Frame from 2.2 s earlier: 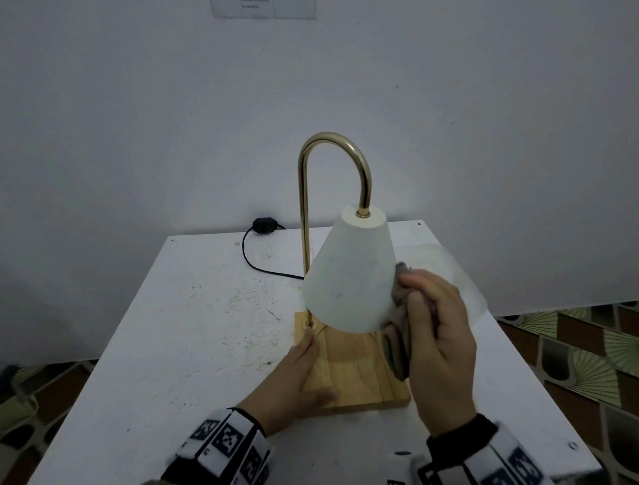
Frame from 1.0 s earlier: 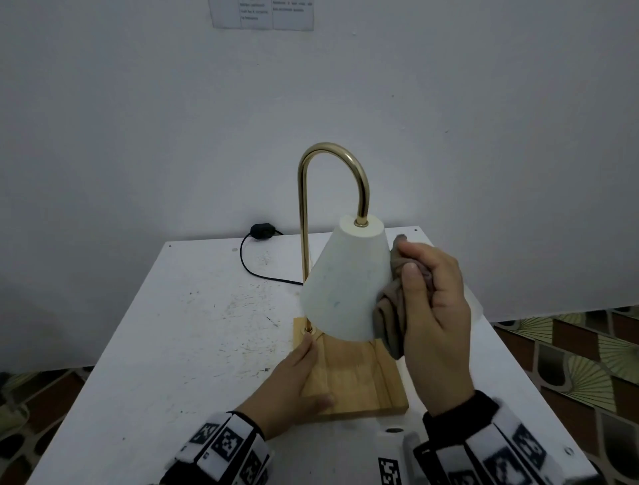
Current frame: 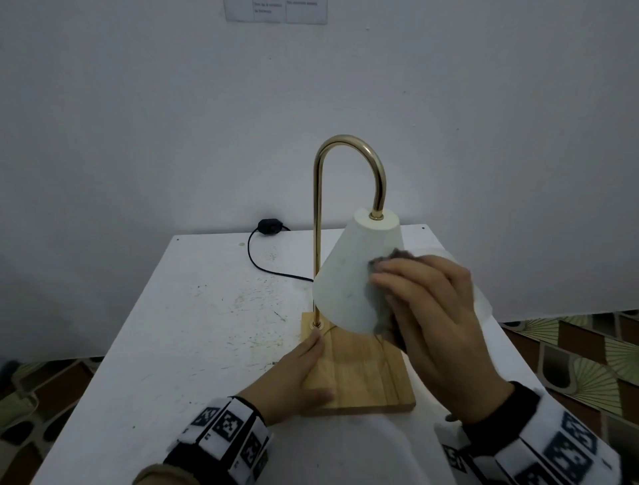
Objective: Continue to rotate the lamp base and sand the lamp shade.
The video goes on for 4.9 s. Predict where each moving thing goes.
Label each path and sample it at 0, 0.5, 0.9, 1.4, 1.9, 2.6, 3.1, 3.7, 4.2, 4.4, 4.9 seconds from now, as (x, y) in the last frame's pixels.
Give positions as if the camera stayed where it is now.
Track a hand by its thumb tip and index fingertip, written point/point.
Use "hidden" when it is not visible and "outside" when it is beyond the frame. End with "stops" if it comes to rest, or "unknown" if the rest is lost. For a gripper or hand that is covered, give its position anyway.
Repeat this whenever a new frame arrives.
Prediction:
folded gray-brown sandpaper: (389, 295) (367, 282) (355, 279) (368, 300) (360, 288) (370, 307) (380, 335) (409, 311) (428, 320) (452, 286) (445, 295)
left hand: (338, 389)/(324, 328) (333, 386)/(324, 329) (335, 387)/(327, 329) (332, 384)/(324, 330) (333, 385)/(325, 330) (335, 386)/(326, 332) (334, 385)/(324, 331) (335, 384)/(327, 328) (339, 384)/(329, 327) (338, 380)/(334, 325) (363, 406)/(346, 326)
right hand: (390, 295)/(383, 269) (357, 320)/(346, 288) (340, 287)/(347, 247) (359, 303)/(366, 273) (344, 328)/(340, 297) (359, 305)/(364, 276) (368, 330)/(363, 305) (417, 284)/(408, 271) (428, 293)/(414, 287) (447, 252)/(442, 253) (411, 274)/(407, 266)

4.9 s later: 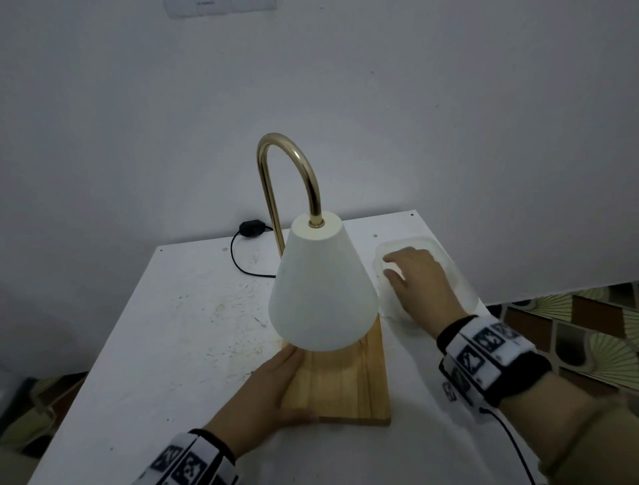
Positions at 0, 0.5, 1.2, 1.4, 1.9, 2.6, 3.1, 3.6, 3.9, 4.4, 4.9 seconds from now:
table lamp with white shade, brass arm and wooden base: (323, 292) (313, 279) (292, 294) stops
folded gray-brown sandpaper: (423, 289) (419, 297) (419, 297) (410, 290) (417, 297) (418, 303) (403, 290) (296, 326) (316, 317) (342, 322) (420, 273)
left hand: (330, 419)/(316, 332) (295, 391)/(296, 330) (306, 439)/(274, 331) (307, 431)/(276, 328) (307, 428)/(287, 332) (307, 430)/(286, 334) (310, 397)/(288, 328) (310, 406)/(286, 332) (309, 406)/(285, 334) (305, 403)/(288, 326) (300, 424)/(271, 338)
right hand: (389, 268)/(385, 260) (348, 342)/(349, 315) (347, 396)/(361, 388) (398, 297)/(393, 298) (404, 292)/(402, 278) (413, 310)/(391, 295) (400, 247)/(383, 242) (293, 313)/(311, 263) (316, 289)/(332, 250) (344, 288)/(338, 269) (409, 251)/(414, 249)

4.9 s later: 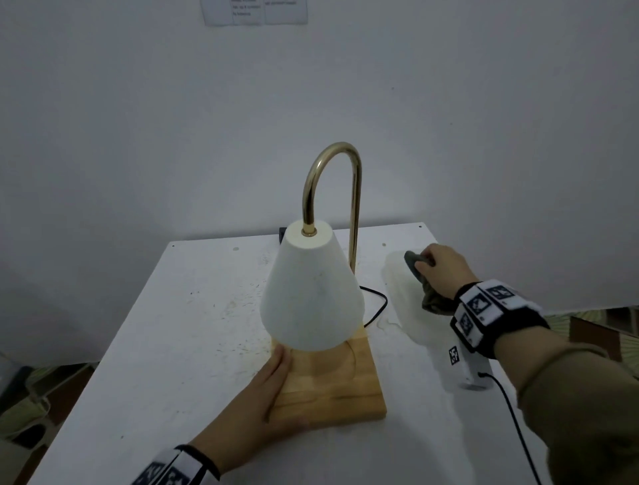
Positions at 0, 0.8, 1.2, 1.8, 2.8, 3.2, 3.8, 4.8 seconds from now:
table lamp with white shade, brass arm and wooden base: (313, 295) (311, 295) (310, 287) (306, 286) (306, 286) (306, 286) (306, 286) (308, 280)
folded gray-brown sandpaper: (429, 283) (429, 303) (429, 303) (417, 300) (311, 293) (323, 276) (330, 303) (338, 286)
left hand: (313, 421)/(284, 337) (304, 421)/(294, 337) (285, 386)/(287, 341) (317, 414)/(284, 338) (309, 406)/(290, 339) (307, 410)/(284, 336) (307, 396)/(285, 335) (311, 391)/(287, 336)
right hand: (419, 261)/(424, 259) (348, 342)/(351, 332) (359, 372)/(372, 362) (407, 302)/(408, 285) (320, 278)/(322, 247) (334, 252)/(326, 231) (341, 277)/(329, 263) (351, 270)/(347, 243)

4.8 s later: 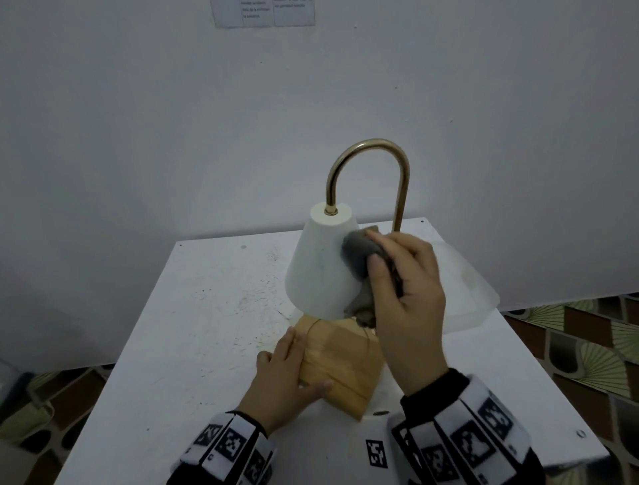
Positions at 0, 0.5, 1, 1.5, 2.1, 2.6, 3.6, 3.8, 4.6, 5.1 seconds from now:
folded gray-brown sandpaper: (364, 272) (359, 257) (344, 284) (355, 291) (368, 306) (353, 288) (354, 285) (366, 312) (462, 259) (436, 286)
left hand: (331, 378)/(303, 328) (335, 380)/(313, 316) (340, 376)/(319, 318) (338, 375)/(316, 317) (336, 375)/(314, 315) (338, 376)/(313, 316) (335, 375)/(313, 316) (342, 376)/(314, 317) (328, 383)/(304, 322) (326, 380)/(309, 323)
right hand: (376, 257)/(371, 232) (361, 254)/(363, 224) (353, 282)/(347, 252) (365, 288)/(357, 262) (378, 307)/(368, 282) (359, 293)/(352, 263) (362, 286)/(349, 260) (373, 317)/(355, 299) (452, 244)/(450, 243) (427, 285)/(429, 269)

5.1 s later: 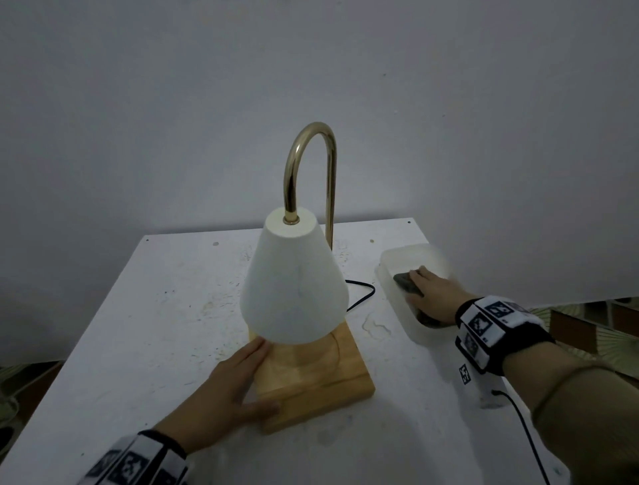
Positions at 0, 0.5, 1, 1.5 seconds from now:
table lamp with white shade, brass arm and wooden base: (295, 287) (290, 292) (286, 301) (263, 265)
left hand: (284, 406)/(274, 336) (276, 390)/(268, 323) (270, 422)/(253, 388) (258, 378)/(254, 352)
right hand: (407, 294)/(412, 276) (326, 428)/(362, 357) (306, 444)/(349, 345) (309, 384)/(318, 332)

